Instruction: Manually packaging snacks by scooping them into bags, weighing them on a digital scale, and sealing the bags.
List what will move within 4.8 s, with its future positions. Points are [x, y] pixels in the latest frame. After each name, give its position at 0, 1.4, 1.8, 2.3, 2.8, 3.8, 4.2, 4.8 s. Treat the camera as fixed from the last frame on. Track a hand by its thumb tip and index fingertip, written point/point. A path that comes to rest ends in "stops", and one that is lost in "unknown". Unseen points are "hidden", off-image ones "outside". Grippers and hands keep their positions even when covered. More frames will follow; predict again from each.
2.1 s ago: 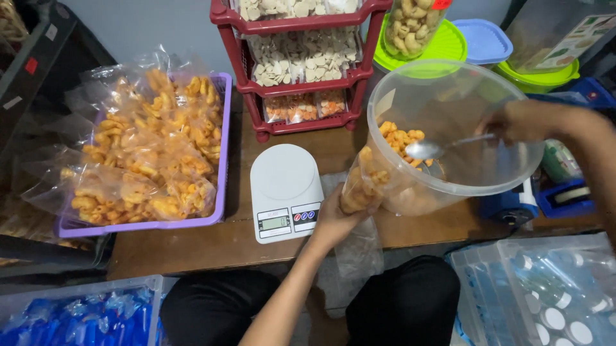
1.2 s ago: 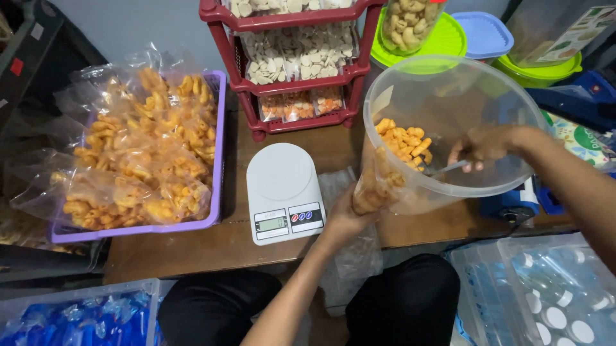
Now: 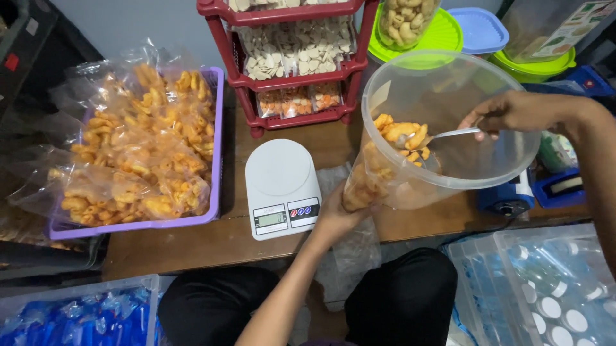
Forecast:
metal spoon: [435, 136] [403, 149] [418, 126] [378, 181] [365, 194] [358, 193] [363, 194] [357, 205]
clear bag of orange snacks: [367, 179] [359, 178] [357, 177] [351, 189] [353, 197] [357, 203] [353, 207] [352, 208]
left hand: [379, 204]/[370, 178] [365, 209]/[353, 188] [365, 209]/[353, 181] [362, 215]/[352, 178] [368, 226]/[350, 193] [367, 182]/[360, 185] [350, 201]/[352, 192] [341, 210]/[350, 181]
right hand: [479, 127]/[461, 134] [445, 145]/[442, 142] [482, 128]/[478, 118] [396, 193]/[382, 169] [383, 199]/[376, 192] [374, 199]/[371, 196] [378, 200]/[376, 198] [366, 218]/[366, 205]

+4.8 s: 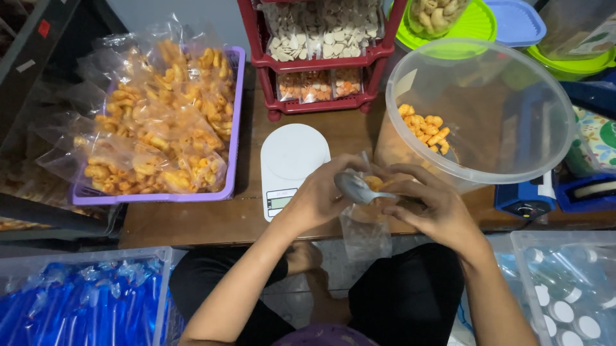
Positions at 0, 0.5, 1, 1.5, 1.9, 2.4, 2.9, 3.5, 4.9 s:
metal spoon: [375, 194] [376, 190] [375, 180] [383, 168] [394, 165] [390, 158] [366, 146] [314, 116] [347, 118]
clear bag of orange snacks: [371, 197] [374, 197] [374, 198] [372, 194] [376, 201] [374, 201] [353, 201] [313, 177] [330, 169]
left hand: [359, 199]/[370, 169] [377, 206]/[365, 160] [365, 178]/[377, 181] [367, 166]/[375, 162] [369, 168]/[379, 167] [366, 162]/[376, 157] [340, 155]/[347, 154] [299, 133]/[307, 134] [339, 212]/[323, 185]
right hand: [384, 207]/[385, 194] [389, 197]/[386, 192] [384, 186]/[382, 175] [386, 170]/[388, 161] [391, 167]/[394, 175] [385, 162]/[389, 172] [370, 157]/[372, 154] [329, 133]/[336, 141] [356, 121]/[362, 130]

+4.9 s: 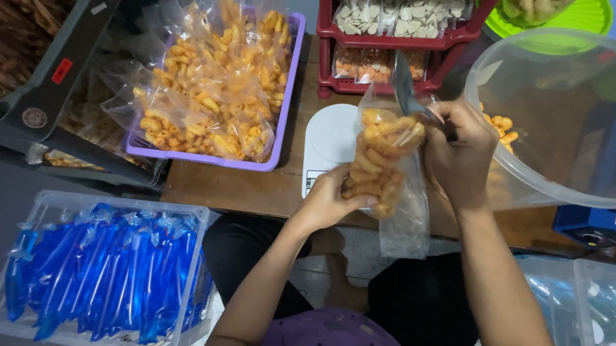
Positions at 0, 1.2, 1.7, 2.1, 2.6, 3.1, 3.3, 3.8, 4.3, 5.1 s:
metal spoon: [414, 104] [374, 87] [361, 83] [362, 82] [375, 81] [382, 93] [389, 88] [357, 77] [357, 34] [284, 49]
clear bag of orange snacks: [383, 157] [354, 147] [351, 137] [347, 136] [348, 134] [348, 132] [347, 134] [346, 152] [297, 92] [262, 84]
left hand: [384, 203]/[369, 173] [352, 94]/[355, 93] [349, 80]/[351, 87] [344, 77]/[337, 82] [332, 79]/[325, 82] [337, 83]/[331, 88] [340, 87]/[334, 90] [338, 83]/[343, 91] [313, 97]/[292, 82] [277, 92]/[245, 86]
right hand: [423, 109]/[429, 120] [382, 105]/[379, 101] [370, 97]/[372, 95] [369, 94]/[368, 92] [382, 96]/[381, 92] [388, 114]/[379, 121] [385, 104]/[376, 101] [359, 105]/[355, 98] [328, 34]/[310, 17] [292, 84]/[281, 72]

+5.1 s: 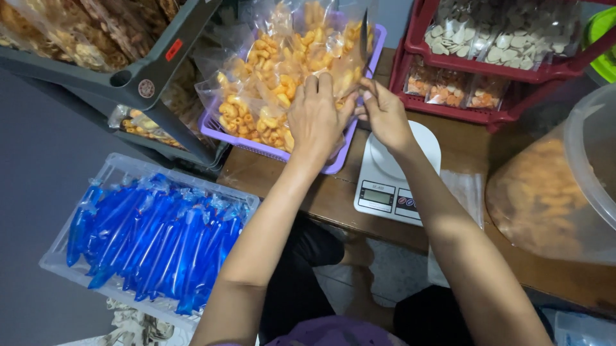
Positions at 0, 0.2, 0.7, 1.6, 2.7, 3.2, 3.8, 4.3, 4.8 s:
metal spoon: [365, 58] [363, 59] [354, 56] [358, 71] [549, 215] [615, 172] [592, 225] [592, 214] hidden
clear bag of orange snacks: [344, 88] [342, 88] [341, 87] [347, 91] [345, 103] stops
empty clear plastic bags: [460, 207] [460, 207] [460, 207] [460, 207] [460, 225] [490, 220] [524, 204] [544, 202] [595, 203]
left hand: [357, 99]/[329, 88] [355, 101]/[330, 88] [348, 102]/[325, 89] [356, 107]/[334, 94] [426, 286]/[448, 261] [460, 255]/[463, 253] [469, 197]/[470, 202] [476, 180]/[467, 186] [484, 174]/[474, 186]
right hand: [366, 93]/[358, 79] [364, 92]/[355, 81] [357, 89]/[345, 84] [365, 96]/[356, 92] [586, 285]/[592, 263] outside [595, 241]/[588, 245] [591, 245]/[571, 236] [573, 191]/[585, 193]

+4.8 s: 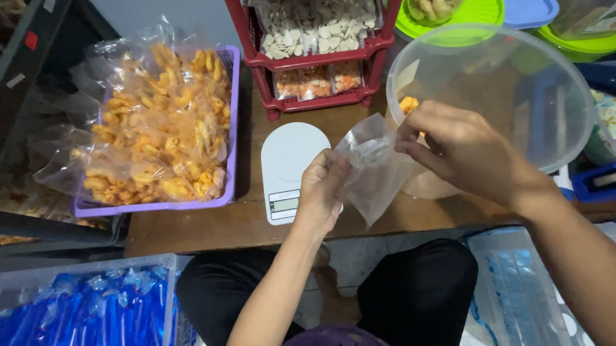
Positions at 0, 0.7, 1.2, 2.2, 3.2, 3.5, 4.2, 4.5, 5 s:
empty clear plastic bags: [373, 168] [366, 197] [368, 199] [364, 171] stops
single clear plastic bag: hidden [438, 191] [437, 173] [433, 128] [393, 241] [389, 221] [386, 211] [395, 202] [384, 198]
left hand: [343, 156]/[341, 169] [338, 139]/[338, 156] [355, 137]/[349, 142] [335, 227]/[342, 228] [398, 226]/[391, 238] [394, 213]/[392, 228] [384, 207]/[376, 220] [398, 216]/[381, 214] [379, 216]/[370, 210]
right hand: [397, 150]/[406, 148] [483, 175]/[482, 173] unknown

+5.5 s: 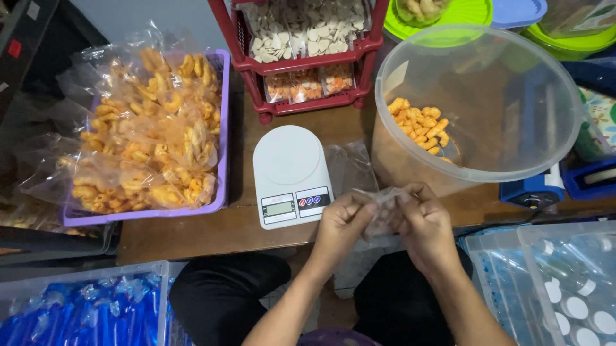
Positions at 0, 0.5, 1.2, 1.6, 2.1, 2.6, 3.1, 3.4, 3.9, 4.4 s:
single clear plastic bag: [381, 210] [378, 213] [376, 203] [366, 199] [358, 197] [366, 208] [374, 208] [398, 204] [395, 190] [374, 187]
left hand: [375, 206]/[377, 209] [366, 206]/[362, 213] [353, 208]/[353, 198] [344, 208]/[347, 186] [366, 214]/[372, 189] [316, 188]/[308, 181] [322, 188]/[325, 198] [412, 251]/[385, 176] [414, 214]/[381, 163] [401, 204]/[365, 155]
right hand: [399, 193]/[395, 197] [402, 195]/[407, 208] [404, 206]/[419, 192] [385, 238]/[395, 228] [395, 232]/[379, 217] [417, 213]/[420, 221] [430, 217]/[420, 186] [426, 207]/[403, 175] [448, 133]/[440, 127] [444, 167]/[445, 163]

